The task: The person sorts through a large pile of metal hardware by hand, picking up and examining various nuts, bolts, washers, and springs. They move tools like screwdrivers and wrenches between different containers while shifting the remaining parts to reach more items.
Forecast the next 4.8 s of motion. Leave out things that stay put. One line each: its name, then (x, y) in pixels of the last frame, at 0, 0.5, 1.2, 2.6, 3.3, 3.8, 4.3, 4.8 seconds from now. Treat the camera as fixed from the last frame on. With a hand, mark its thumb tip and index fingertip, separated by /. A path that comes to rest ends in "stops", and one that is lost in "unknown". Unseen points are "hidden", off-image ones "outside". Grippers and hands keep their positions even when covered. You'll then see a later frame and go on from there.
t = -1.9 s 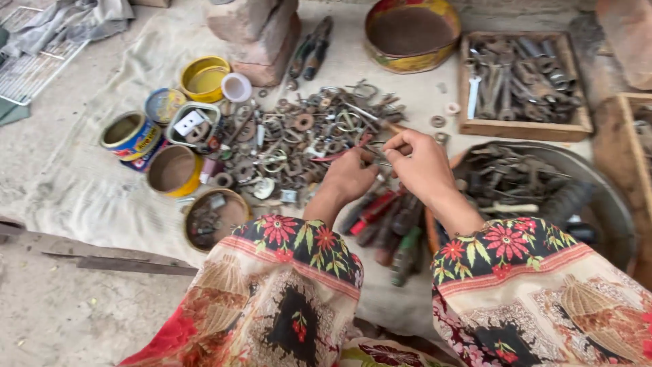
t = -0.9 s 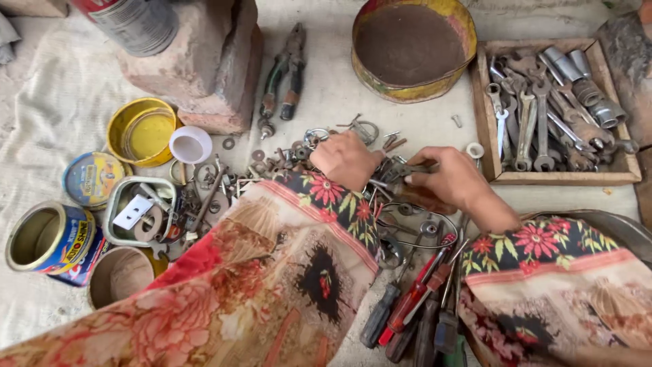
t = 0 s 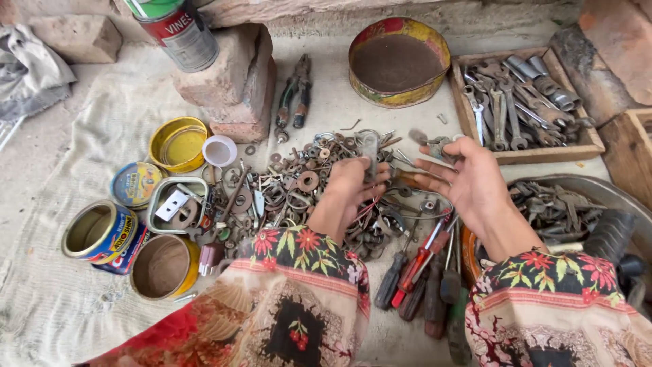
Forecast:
long flat metal bracket: (433, 145) (594, 262) outside outside stops
short flat metal link plate with holes: (369, 155) (488, 188) (566, 192) (548, 231) (537, 234) stops
left hand: (366, 158)/(375, 160) (487, 194)/(501, 197) (578, 202)/(578, 198) (426, 211)/(429, 213) (353, 196)/(351, 194) (346, 197)/(347, 194) (322, 208)/(327, 207) (325, 232)/(325, 226)
right hand: (451, 146)/(444, 148) (590, 242)/(559, 237) outside (557, 240)/(578, 239) (407, 207)/(407, 201) (397, 205)/(402, 203) (414, 199)/(415, 197) (378, 221)/(382, 208)

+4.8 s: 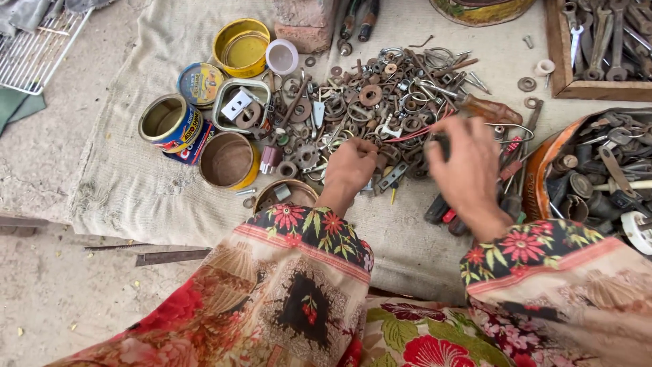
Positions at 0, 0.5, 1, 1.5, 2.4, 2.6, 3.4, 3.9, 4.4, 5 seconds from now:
large grey washer: (462, 138) (464, 146) (466, 155) (466, 155) hidden hidden hidden hidden hidden hidden
bent silver wire loop: (507, 134) (507, 134) (485, 106) (502, 94) (502, 94) (502, 94) (455, 112) (510, 159) (627, 238) (494, 51)
screwdriver with brown wooden handle: (489, 110) (489, 110) (481, 90) (489, 116) stops
pile of washers, nuts and bolts: (372, 114) (372, 114) (372, 114) (370, 112) (389, 124) (394, 117) (381, 107) (366, 122) stops
left hand: (372, 156)/(371, 150) (368, 168)/(357, 157) (354, 132)/(343, 137) (330, 128)/(319, 114) (386, 86)/(369, 68) (378, 110)/(380, 82) (376, 136)/(356, 100) (434, 149)/(420, 152) (453, 126)/(442, 125) (341, 100)/(372, 124)
right hand: (434, 145)/(439, 131) (408, 174)/(423, 143) (481, 102)/(486, 93) (372, 171)/(369, 148) (405, 82)/(430, 67) (419, 95)/(440, 78) (475, 129)/(474, 107) (515, 145)/(514, 136) (589, 167)/(574, 167) (514, 46)/(502, 53)

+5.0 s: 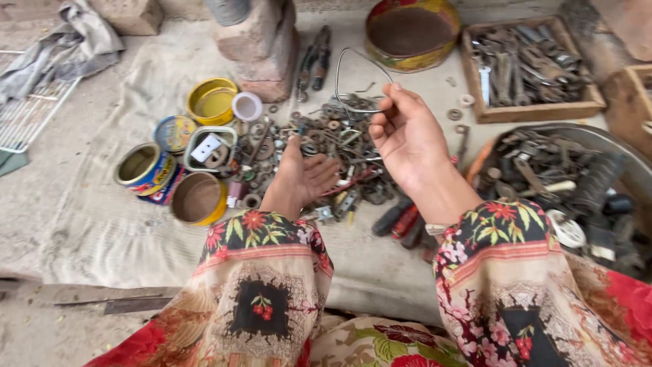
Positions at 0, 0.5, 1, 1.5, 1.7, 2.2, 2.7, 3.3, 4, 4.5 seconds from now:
long flat metal bracket: outside outside outside outside outside outside outside (639, 142) outside (611, 116)
bent silver wire loop: (362, 82) (270, 124) (284, 145) (356, 153) (397, 164) (577, 175) outside outside outside outside
left hand: (293, 135)/(325, 156) (251, 131)/(277, 131) (282, 123)/(296, 116) (356, 127)/(370, 126) (393, 134)/(408, 134) (537, 134)/(549, 149) (642, 91)/(644, 113) (610, 82)/(587, 87) outside/(625, 120) (606, 117)/(602, 101)
right hand: (396, 84)/(390, 88) (331, 139)/(336, 140) (340, 133)/(340, 129) (364, 134)/(359, 139) (403, 153)/(393, 162) (607, 191)/(597, 187) outside outside outside outside

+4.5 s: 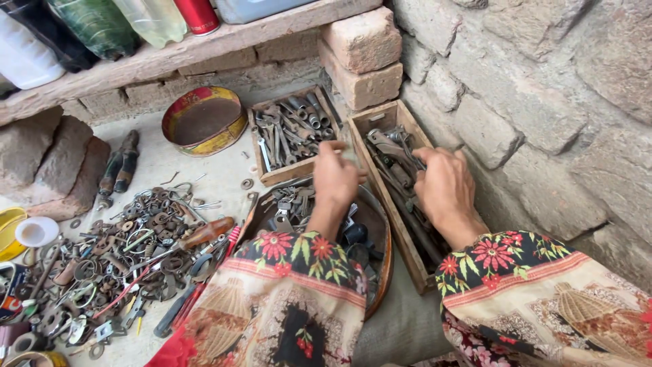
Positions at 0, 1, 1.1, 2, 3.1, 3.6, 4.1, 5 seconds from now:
long flat metal bracket: (351, 158) (400, 161) stops
red wire piece: (124, 293) (124, 293) (124, 293) hidden (327, 200) (436, 171) stops
long rusty metal rod: (80, 248) (80, 248) (80, 248) (80, 248) hidden hidden hidden (96, 245)
left hand: (346, 160)/(343, 148) (292, 212)/(287, 204) (256, 228)/(253, 219) (166, 267)/(170, 258) (322, 185)/(318, 173) (413, 189)/(400, 177) (347, 199)/(344, 191) (118, 259)/(102, 260)
right hand: (424, 176)/(416, 150) (314, 209)/(311, 203) (282, 223)/(279, 218) (181, 255)/(181, 246) (369, 224)/(368, 232) (469, 203)/(473, 199) (366, 205)/(365, 202) (125, 259)/(130, 260)

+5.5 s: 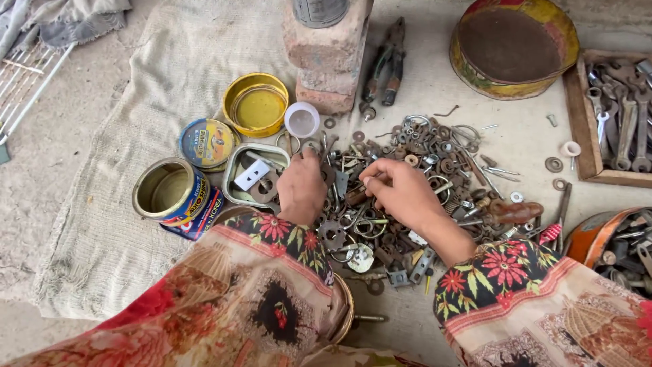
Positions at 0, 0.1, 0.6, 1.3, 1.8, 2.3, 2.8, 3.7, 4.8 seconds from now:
long rusty metal rod: (326, 153) (346, 159) (400, 191) outside outside hidden hidden hidden hidden
left hand: (319, 175)/(310, 160) (325, 172)/(326, 154) (380, 193)/(390, 177) outside outside outside (455, 216)/(455, 204) (334, 165)/(317, 159) (527, 213)/(536, 190)
right hand: (366, 183)/(364, 179) (367, 179)/(373, 155) (416, 189)/(421, 186) outside outside outside (525, 258)/(516, 246) (375, 171)/(372, 168) (570, 204)/(556, 212)

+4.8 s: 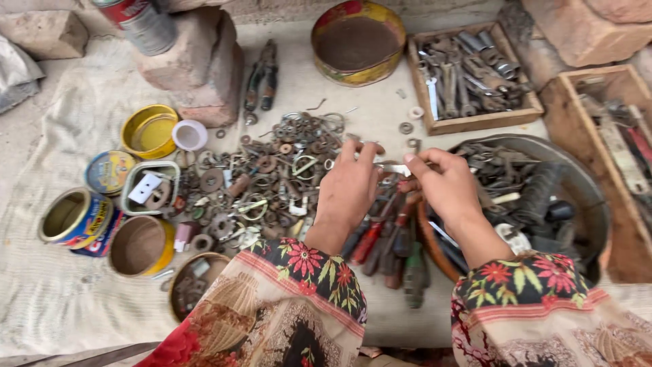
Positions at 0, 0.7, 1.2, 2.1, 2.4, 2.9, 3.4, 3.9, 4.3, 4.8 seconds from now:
shiny silver wrench: (385, 168) (447, 76) (454, 83) stops
thin steel rod: (352, 148) (352, 148) (352, 148) (352, 148) (346, 146) (360, 147) (396, 149) outside outside hidden
left hand: (377, 172)/(377, 151) (440, 112)/(447, 95) (429, 120)/(438, 111) (313, 186)/(318, 182) (318, 160)/(322, 157) (329, 152)/(333, 146) (370, 143)/(377, 143) (604, 189)/(604, 177) (608, 205)/(608, 197) (419, 195)/(419, 187)
right hand: (406, 157)/(405, 167) (456, 105)/(461, 104) (444, 117)/(449, 113) (351, 183)/(353, 180) (368, 153)/(366, 152) (375, 141)/(376, 147) (411, 142)/(403, 138) outside outside (504, 225)/(496, 219)

